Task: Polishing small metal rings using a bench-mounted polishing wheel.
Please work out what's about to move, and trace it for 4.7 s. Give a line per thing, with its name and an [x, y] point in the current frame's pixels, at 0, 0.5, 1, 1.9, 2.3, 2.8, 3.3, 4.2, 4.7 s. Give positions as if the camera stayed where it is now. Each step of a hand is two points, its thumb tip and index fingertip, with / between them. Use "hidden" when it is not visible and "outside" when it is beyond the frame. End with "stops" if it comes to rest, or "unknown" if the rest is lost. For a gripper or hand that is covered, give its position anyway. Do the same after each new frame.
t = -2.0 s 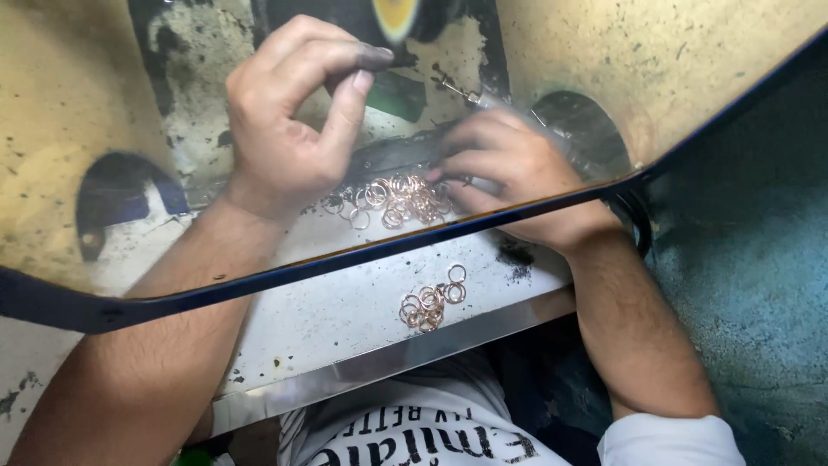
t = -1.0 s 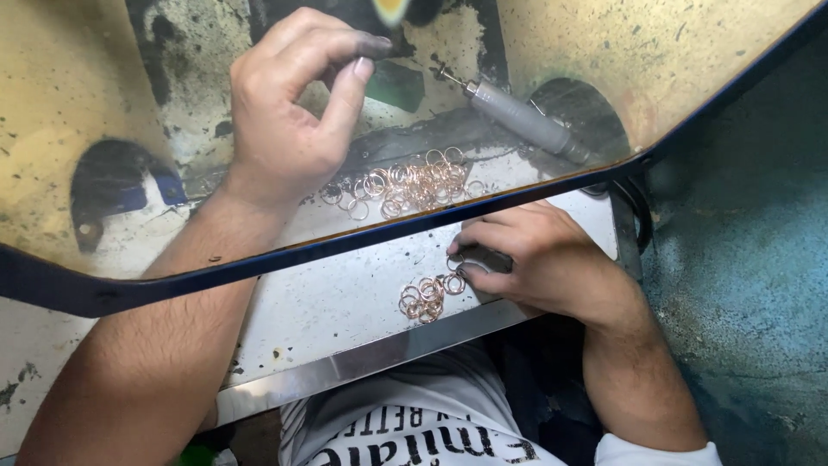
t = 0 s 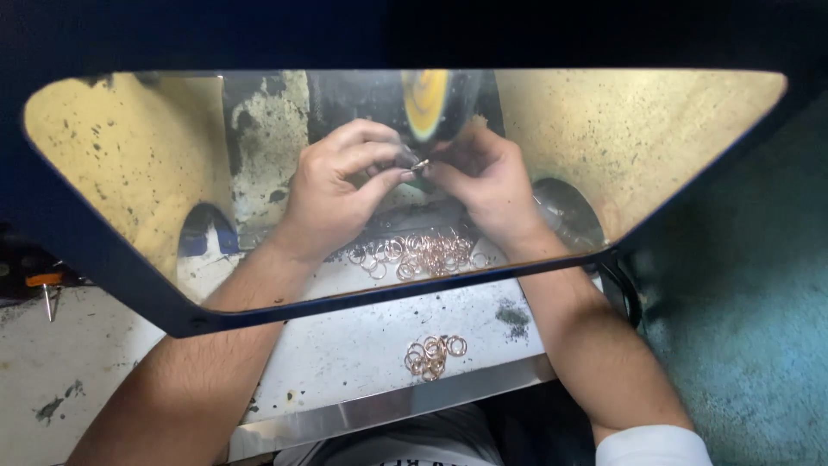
small metal ring: [419, 166] [417, 151] [425, 155] [419, 150] [429, 156] [423, 158] [417, 145] [435, 160] [430, 165]
left hand: [411, 167]/[414, 160] [416, 146]/[419, 138] [424, 157]/[419, 147] [422, 154]/[422, 139] [423, 162]/[421, 151] [418, 166]/[411, 145] [418, 148]/[421, 142] [434, 157]/[428, 149] [436, 174]/[430, 177]
right hand: [413, 172]/[419, 148] [423, 150]/[420, 150] [427, 158]/[421, 161] [411, 150]/[411, 163] [424, 160]/[430, 154] [429, 156]/[437, 160] [419, 149]/[417, 159] [436, 161]/[436, 156] [433, 176]/[436, 171]

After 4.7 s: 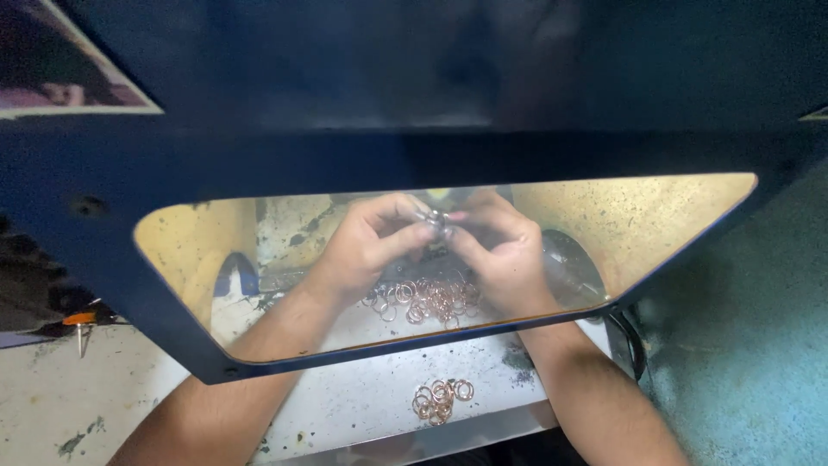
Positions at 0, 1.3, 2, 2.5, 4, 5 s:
small metal ring: [437, 220] [441, 228] [435, 205] [430, 200] [441, 218] [436, 221]
left hand: [443, 228]/[437, 230] [438, 231]/[434, 216] [434, 201]/[433, 193] [428, 196]/[431, 191] [437, 219]/[437, 205] [430, 230]/[425, 213]
right hand: [440, 228]/[443, 223] [449, 229]/[454, 225] [437, 212]/[431, 224] [432, 207]/[432, 221] [442, 229]/[434, 227] [441, 230]/[440, 225]

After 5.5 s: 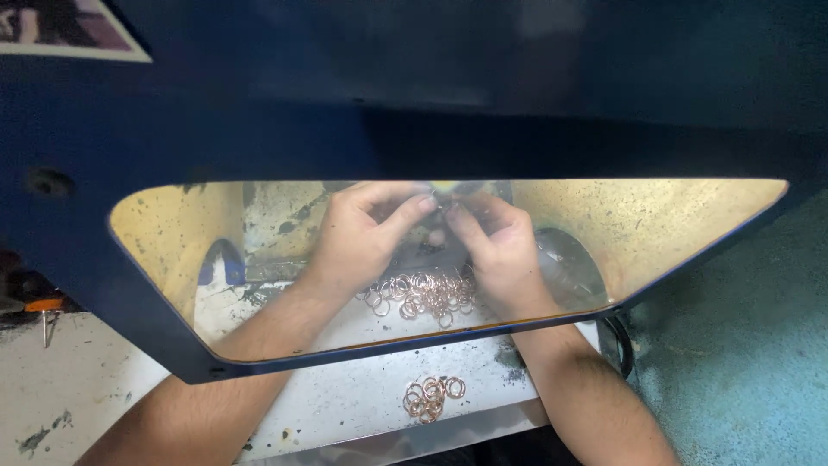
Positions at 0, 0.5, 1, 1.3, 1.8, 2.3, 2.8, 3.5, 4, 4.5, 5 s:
left hand: [432, 198]/[430, 189] [433, 193]/[431, 191] [428, 188]/[432, 181] [441, 200]/[444, 191] [429, 191]/[437, 189] [443, 223]/[439, 215] [446, 215]/[439, 200] [438, 206]/[428, 195] [442, 211]/[436, 201] [445, 208]/[445, 191] [447, 209]/[448, 198]
right hand: [440, 210]/[432, 213] [437, 195]/[436, 216] [433, 198]/[428, 210] [433, 204]/[434, 203] [437, 210]/[434, 210] [451, 214]/[443, 217] [441, 199]/[443, 210] [439, 200]/[448, 207] [438, 202]/[437, 213] [442, 195]/[438, 204] [443, 204]/[438, 214]

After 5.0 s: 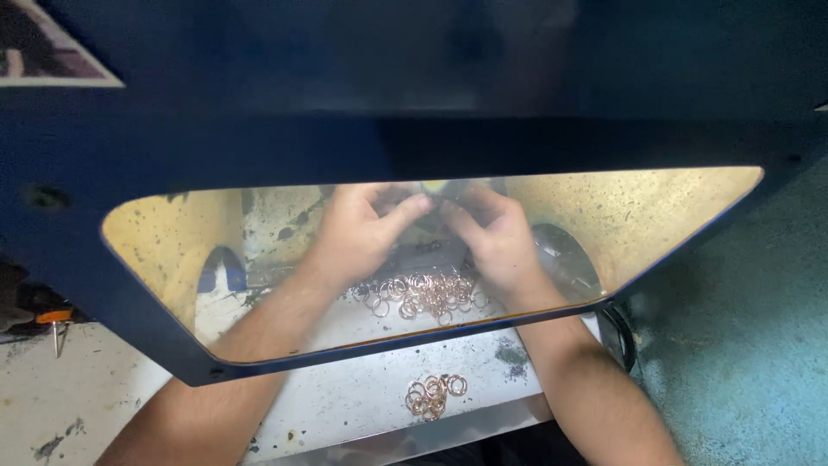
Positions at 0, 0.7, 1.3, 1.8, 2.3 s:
small metal ring: [435, 199] [436, 199] [433, 189] [422, 186] [397, 190]
left hand: [441, 208]/[441, 197] [439, 202]/[440, 194] [433, 194]/[432, 188] [431, 197]/[429, 196] [399, 201]/[400, 200]
right hand: [436, 203]/[432, 214] [436, 200]/[436, 215] [434, 196]/[434, 202] [436, 198]/[434, 192] [416, 216]/[409, 191]

